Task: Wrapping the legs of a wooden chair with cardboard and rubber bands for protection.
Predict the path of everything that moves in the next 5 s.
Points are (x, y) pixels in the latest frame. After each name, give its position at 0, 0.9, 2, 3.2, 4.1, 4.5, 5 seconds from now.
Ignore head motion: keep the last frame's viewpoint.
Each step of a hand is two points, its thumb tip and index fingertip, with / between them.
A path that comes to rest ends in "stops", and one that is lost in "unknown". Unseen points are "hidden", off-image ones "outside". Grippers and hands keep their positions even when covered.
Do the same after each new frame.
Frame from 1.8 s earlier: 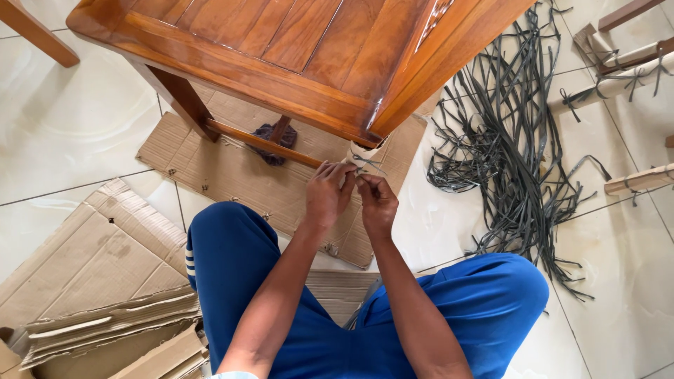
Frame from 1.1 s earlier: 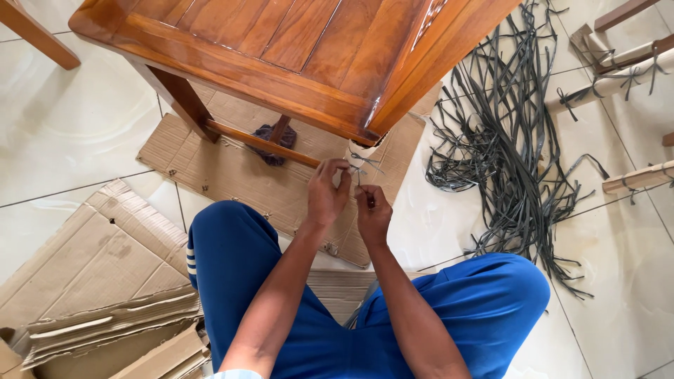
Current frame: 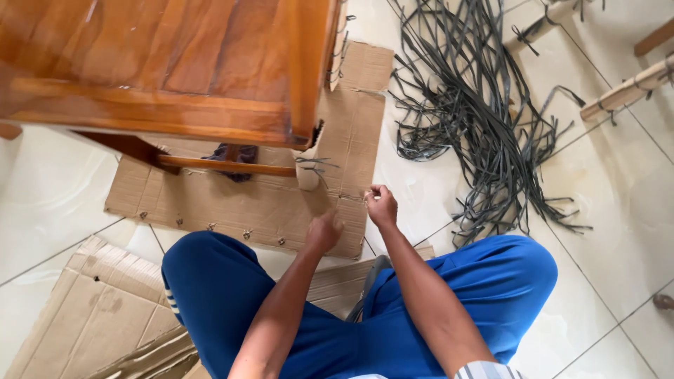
short black rubber strip: hidden (413, 155) (313, 210) (287, 154) (298, 188) (298, 196) (296, 195)
left hand: (343, 224)/(338, 213) (339, 241)/(338, 233) (313, 212)/(309, 213) (278, 164)/(279, 159) (295, 183)/(295, 181) (298, 183)/(298, 185) (299, 186)/(298, 187)
right hand: (367, 191)/(372, 187) (409, 177)/(412, 163) (318, 214)/(319, 208) (315, 145)/(311, 138) (304, 197)/(301, 199) (294, 208)/(297, 211) (303, 201)/(302, 195)

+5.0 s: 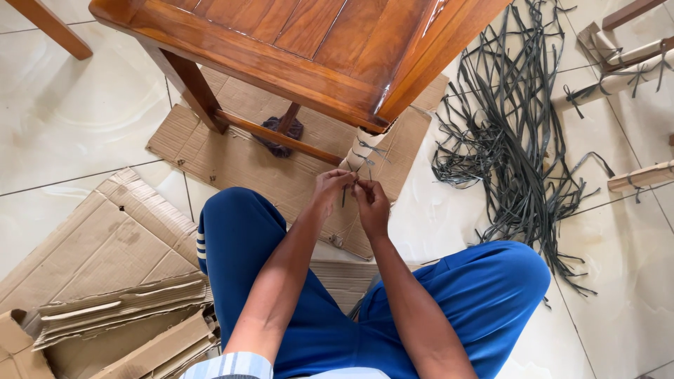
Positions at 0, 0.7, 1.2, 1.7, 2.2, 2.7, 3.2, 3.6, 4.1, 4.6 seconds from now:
right hand: (357, 189)/(357, 183) (363, 190)/(359, 184) (368, 190)/(362, 184) (365, 188)/(354, 176) (354, 183)/(356, 177) (355, 180)/(355, 178) (357, 178)/(356, 179) (360, 178)/(356, 176) (356, 183)/(351, 177) (369, 168)/(373, 168)

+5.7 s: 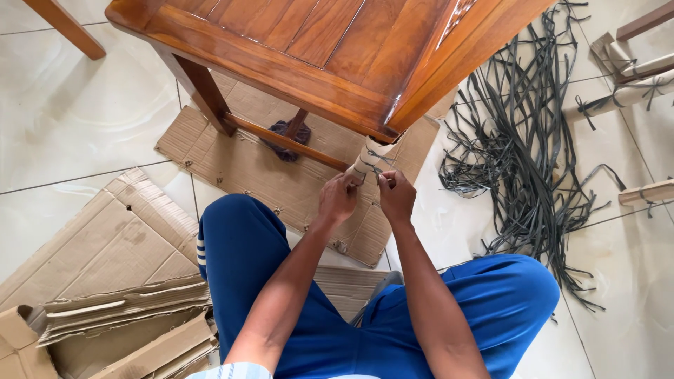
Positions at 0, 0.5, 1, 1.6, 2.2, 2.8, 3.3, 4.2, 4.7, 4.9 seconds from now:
left hand: (354, 189)/(361, 186) (358, 196)/(362, 189) (368, 194)/(369, 189) (363, 193)/(369, 191) (361, 196)/(364, 189) (364, 195)/(366, 189) (364, 180)/(363, 184) (364, 181)/(364, 182) stops
right hand: (380, 178)/(382, 178) (379, 179)/(380, 180) (361, 193)/(361, 194) (367, 185)/(368, 185) (368, 183)/(367, 178) stops

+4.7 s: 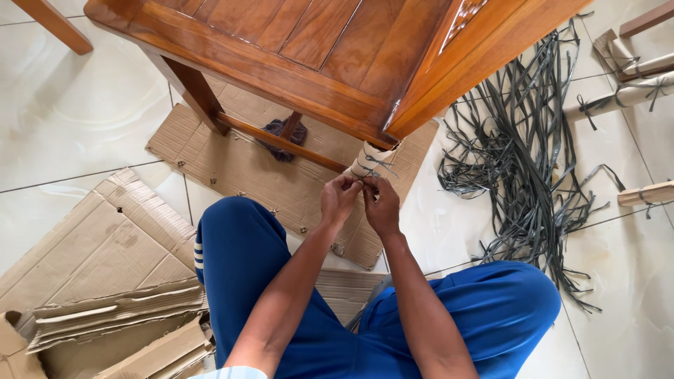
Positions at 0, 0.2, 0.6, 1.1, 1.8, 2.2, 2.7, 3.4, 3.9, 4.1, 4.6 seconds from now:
short black rubber strip: (361, 180) (361, 179) (362, 179) (365, 180) (363, 179) (368, 179) (366, 167) stops
long black rubber strips: hidden hidden hidden hidden hidden hidden hidden (469, 183) (464, 186) (450, 198) (438, 189)
left hand: (363, 186)/(361, 185) (359, 187)/(360, 182) (358, 188)/(359, 182) (358, 187)/(358, 183) (358, 187)/(357, 183) (362, 183)/(357, 186) (367, 194)/(362, 198) (375, 235)/(371, 232) (368, 235)/(365, 234) stops
right hand: (365, 186)/(365, 181) (366, 185)/(366, 181) (366, 187)/(366, 181) (373, 184)/(375, 181) (374, 172)/(376, 172) (386, 176)/(389, 170) (403, 200)/(406, 197) (446, 201)/(460, 190) (453, 195)/(461, 187) (447, 199)/(444, 199) (460, 195)/(469, 194)

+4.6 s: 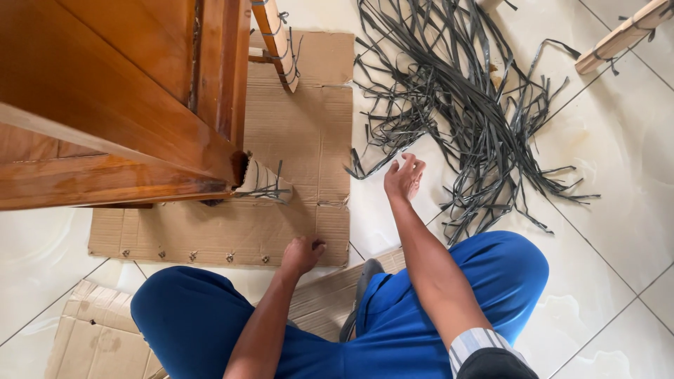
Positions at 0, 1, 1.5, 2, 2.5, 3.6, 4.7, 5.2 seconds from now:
short black rubber strip: hidden (340, 175) (299, 228) (287, 231) (284, 222) (270, 202) (258, 210) (270, 202)
left hand: (323, 248)/(322, 245) (310, 232)/(308, 230) (299, 214)/(304, 221) (260, 214)/(266, 210) (276, 211)/(279, 211) (255, 209)/(247, 201) (258, 222)/(259, 216) (270, 212)/(269, 207)
right hand: (395, 162)/(404, 156) (332, 187)/(333, 183) (305, 237)/(302, 238) (314, 247)/(316, 246) (287, 224)/(285, 223) (303, 174)/(309, 176) (257, 192)/(261, 191) (297, 182)/(298, 187)

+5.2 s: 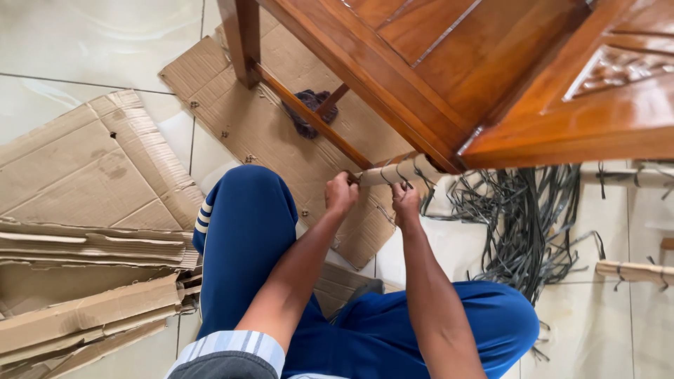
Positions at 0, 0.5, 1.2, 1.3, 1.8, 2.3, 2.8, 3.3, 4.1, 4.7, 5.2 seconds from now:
short black rubber strip: (360, 179) (371, 190) (376, 198) (375, 199) (376, 197) (379, 196) stops
left hand: (355, 186)/(354, 181) (363, 190)/(363, 188) (375, 197)/(374, 198) (376, 198)/(375, 198) (373, 199)/(373, 198) (375, 202)/(378, 197) (376, 204)/(379, 196) (380, 200)/(379, 198) (380, 201)/(376, 199) (382, 200)/(377, 199) (387, 200)/(383, 201)
right hand: (394, 184)/(391, 187) (377, 202)/(377, 203) (371, 215)/(371, 217) (371, 215)/(369, 218) (383, 193)/(385, 193) (385, 193)/(384, 193) (389, 197)/(384, 205) (389, 198)/(383, 208) (385, 206)/(383, 207) stops

